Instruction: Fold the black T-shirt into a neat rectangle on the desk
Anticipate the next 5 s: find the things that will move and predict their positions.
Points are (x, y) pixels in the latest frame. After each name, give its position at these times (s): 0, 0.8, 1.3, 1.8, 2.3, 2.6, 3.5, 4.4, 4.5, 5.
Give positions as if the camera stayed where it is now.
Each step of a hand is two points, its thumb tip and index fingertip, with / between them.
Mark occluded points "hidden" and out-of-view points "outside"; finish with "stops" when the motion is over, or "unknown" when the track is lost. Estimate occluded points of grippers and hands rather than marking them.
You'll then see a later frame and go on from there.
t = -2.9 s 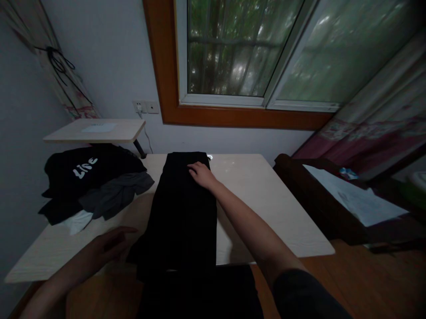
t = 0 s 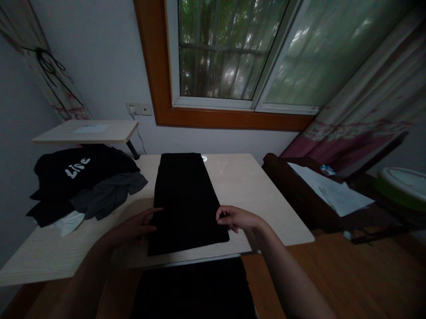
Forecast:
black T-shirt: (186, 198) (186, 198) (185, 198) (187, 199) (188, 201) (188, 201) (191, 211) stops
left hand: (157, 228)/(161, 210) (158, 202)/(156, 196) (162, 195)/(159, 185) (159, 225)/(159, 218) (165, 201)/(160, 189) (165, 201)/(163, 188) (166, 194)/(164, 196) (188, 192)/(195, 186) (187, 192)/(193, 185) (176, 190)/(174, 192)
right hand: (218, 223)/(218, 220) (216, 197)/(215, 195) (211, 194)/(208, 187) (222, 223)/(219, 224) (216, 194)/(215, 186) (215, 196)/(212, 187) (217, 203)/(215, 203) (192, 173)/(194, 165) (195, 174)/(196, 168) (191, 160)/(191, 158)

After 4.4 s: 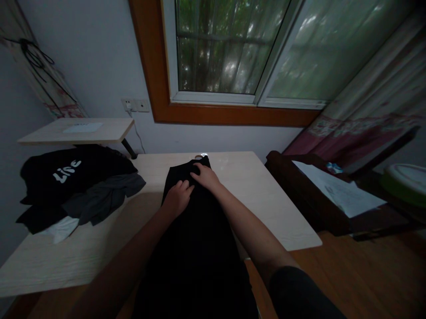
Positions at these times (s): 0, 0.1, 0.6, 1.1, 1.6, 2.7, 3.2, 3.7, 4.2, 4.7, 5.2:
left hand: (188, 194)/(195, 188) (187, 195)/(193, 186) (175, 192)/(173, 194) (168, 194)/(166, 189) (173, 176)/(168, 169) (177, 171)/(180, 166) (191, 183)/(191, 174) (179, 178)/(179, 169) (166, 189)/(169, 179) (169, 201)/(165, 186) (167, 188)/(161, 175)
right hand: (192, 174)/(194, 165) (196, 174)/(196, 168) (191, 160)/(191, 158) (176, 165)/(176, 161) (206, 172)/(203, 170) (207, 173)/(207, 168) (196, 174)/(195, 168) (203, 173)/(205, 166) (214, 183)/(213, 175) (217, 192)/(212, 189) (213, 178)/(207, 179)

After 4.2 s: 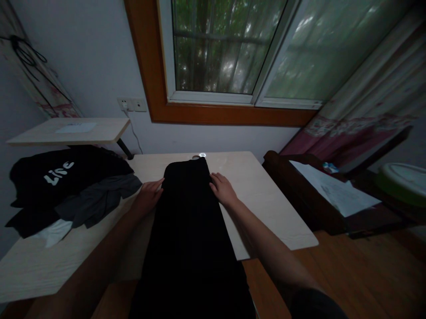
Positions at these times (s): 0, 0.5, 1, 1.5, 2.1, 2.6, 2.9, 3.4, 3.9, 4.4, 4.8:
black T-shirt: (188, 211) (188, 213) (186, 207) stops
left hand: (162, 190)/(165, 180) (165, 202)/(161, 187) (163, 189)/(157, 176) (165, 177)/(159, 167) (165, 197)/(164, 182) (161, 194)/(157, 176) (163, 186)/(164, 174) (163, 199)/(165, 182) (162, 198)/(165, 184) (161, 193)/(163, 183) (163, 187)/(168, 185)
right hand: (211, 184)/(210, 175) (214, 193)/(208, 190) (210, 179)/(204, 179) (208, 168)/(203, 167) (211, 187)/(206, 189) (211, 186)/(207, 188) (210, 180)/(206, 182) (213, 194)/(210, 194) (214, 197)/(212, 194) (216, 195)/(212, 188) (206, 188)/(204, 182)

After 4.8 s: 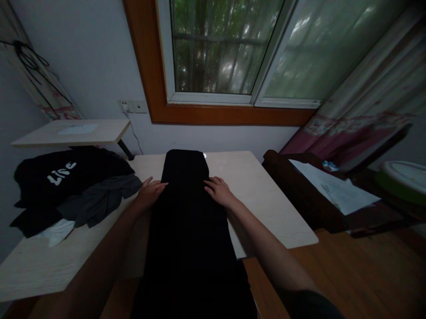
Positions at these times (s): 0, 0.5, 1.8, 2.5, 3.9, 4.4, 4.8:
left hand: (163, 187)/(168, 185) (165, 176)/(167, 171) (164, 183)/(164, 173) (159, 195)/(163, 187) (161, 192)/(164, 183) (162, 184)/(165, 175) (161, 189)/(164, 181)
right hand: (206, 188)/(204, 182) (204, 175)/(203, 168) (207, 180)/(205, 173) (214, 190)/(211, 181) unknown

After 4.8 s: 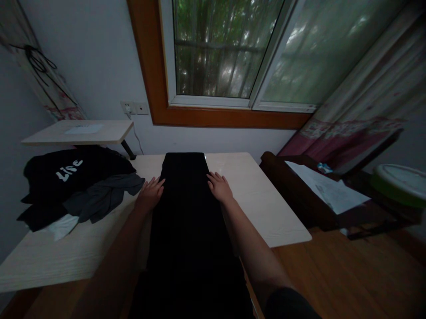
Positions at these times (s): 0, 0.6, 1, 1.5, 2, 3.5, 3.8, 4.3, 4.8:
left hand: (162, 188)/(165, 180) (164, 197)/(166, 188) (161, 196)/(164, 187) (162, 186)/(165, 179) (161, 188)/(163, 180) (155, 233)/(161, 233) (154, 238)/(159, 236) (158, 236)/(154, 249) (153, 209)/(156, 210)
right hand: (209, 183)/(207, 175) (209, 192)/(207, 184) (210, 192)/(208, 184) (209, 185)/(206, 177) (208, 185)/(208, 177) (215, 203)/(210, 199) (216, 204)/(212, 201) (218, 207)/(213, 203) (212, 244)/(212, 232)

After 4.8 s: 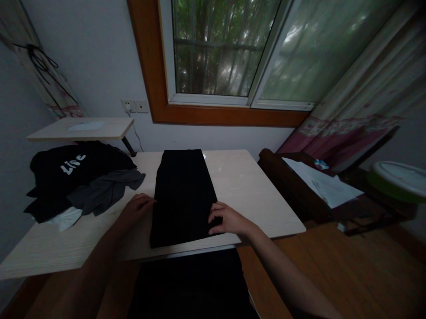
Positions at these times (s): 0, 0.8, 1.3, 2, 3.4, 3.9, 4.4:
left hand: (153, 202)/(156, 204) (156, 205)/(157, 207) (152, 202)/(158, 196) (161, 211)/(162, 192) (153, 211)/(167, 210) (152, 220)/(162, 218) unknown
right hand: (210, 235)/(210, 224) (216, 234)/(217, 235) (216, 196)/(214, 184) (213, 205)/(212, 210) (217, 208)/(213, 209) (221, 214)/(218, 214) (217, 179)/(215, 178)

